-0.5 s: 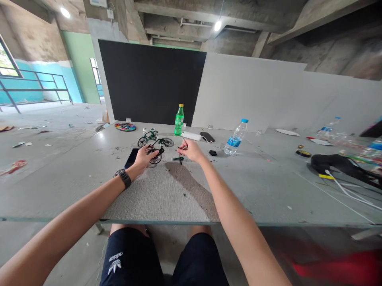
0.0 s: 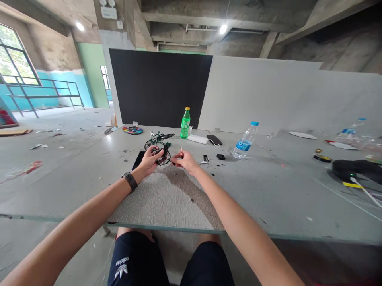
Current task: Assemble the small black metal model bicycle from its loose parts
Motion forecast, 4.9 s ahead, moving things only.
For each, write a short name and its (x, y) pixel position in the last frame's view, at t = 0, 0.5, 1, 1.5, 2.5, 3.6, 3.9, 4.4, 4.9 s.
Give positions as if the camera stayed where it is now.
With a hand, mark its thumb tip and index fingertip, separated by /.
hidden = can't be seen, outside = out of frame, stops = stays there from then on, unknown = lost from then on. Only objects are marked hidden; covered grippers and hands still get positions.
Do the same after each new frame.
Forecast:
small red-handled screwdriver: (180, 155) (178, 155) (173, 158) (169, 155) stops
right hand: (169, 159)/(181, 155) (168, 157)/(180, 155) (167, 160)/(177, 158) (170, 157)/(173, 160) (169, 157)/(174, 161) (169, 157)/(174, 162) (168, 158)/(172, 162) (168, 157)/(176, 161) (167, 157)/(175, 161)

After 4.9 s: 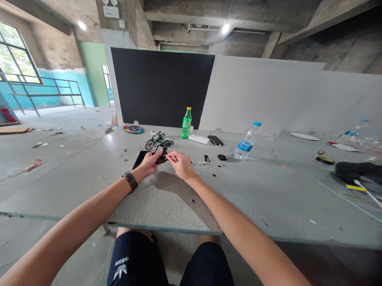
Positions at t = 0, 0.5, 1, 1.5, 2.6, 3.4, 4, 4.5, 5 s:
small red-handled screwdriver: (167, 156) (167, 157) (167, 159) hidden (173, 156) (173, 155) (172, 156) (172, 156) (178, 155)

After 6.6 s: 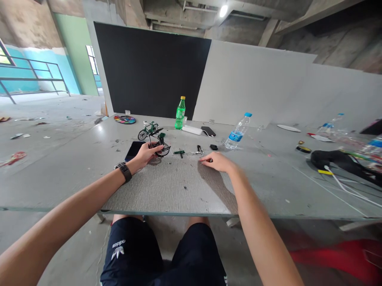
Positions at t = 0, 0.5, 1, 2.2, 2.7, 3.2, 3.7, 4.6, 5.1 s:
small red-handled screwdriver: (208, 160) (209, 159) (210, 160) (204, 158) (181, 146) (171, 148) stops
right hand: (203, 162)/(198, 161) (204, 161)/(200, 162) (205, 161)/(200, 163) (203, 159)/(199, 161) (180, 146)/(175, 149) (171, 147)/(167, 149) (172, 148)/(167, 150) (172, 150)/(169, 149) (173, 148)/(169, 147)

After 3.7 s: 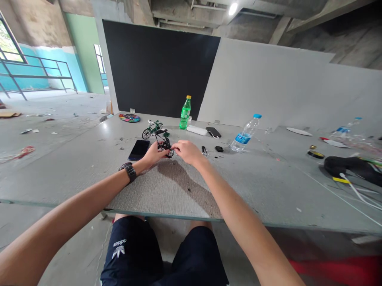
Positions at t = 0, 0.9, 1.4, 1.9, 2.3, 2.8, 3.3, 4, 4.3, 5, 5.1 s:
right hand: (176, 149)/(171, 150) (176, 151)/(173, 149) (177, 149)/(173, 147) (177, 150)/(175, 149) (178, 148)/(174, 148) (173, 143)/(173, 144) (175, 140)/(172, 136) (174, 140)/(177, 143) (173, 142)/(177, 145) (173, 149)/(178, 151) (175, 149)/(178, 150)

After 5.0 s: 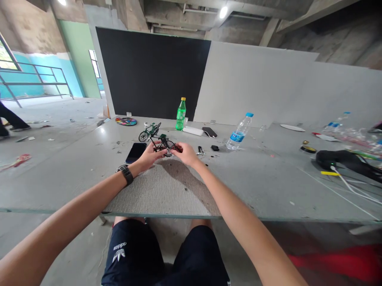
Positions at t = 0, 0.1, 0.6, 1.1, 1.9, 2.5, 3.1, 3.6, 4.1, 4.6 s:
small red-handled screwdriver: (178, 148) (179, 148) (188, 150) (197, 152) hidden hidden (199, 158) (197, 159) stops
left hand: (166, 150)/(162, 143) (167, 149)/(163, 145) (161, 142)/(159, 140) (161, 142)/(159, 141) (161, 142)/(159, 141) stops
right hand: (170, 150)/(175, 152) (171, 150)/(174, 151) (190, 136)/(187, 140) (193, 155)/(194, 156) (194, 163)/(197, 155) (187, 146)/(193, 151) (197, 157)/(192, 158) (195, 159)/(190, 159) stops

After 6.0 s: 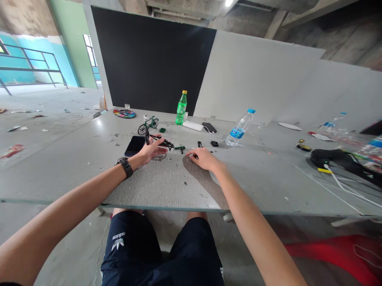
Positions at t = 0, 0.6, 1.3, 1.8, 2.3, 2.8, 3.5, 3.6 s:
small red-handled screwdriver: (194, 156) (193, 156) (182, 140) (181, 145) (180, 146) stops
left hand: (164, 138)/(162, 135) (164, 138)/(162, 135) (167, 145)/(164, 133) (165, 142)/(163, 133) (169, 146)/(167, 135) (172, 152)/(169, 136) stops
right hand: (190, 156)/(185, 157) (190, 156)/(184, 156) (178, 138)/(171, 138) (178, 145)/(171, 144) (177, 145)/(170, 145) (175, 146)/(169, 146) (176, 143)/(174, 145) (175, 144)/(174, 145)

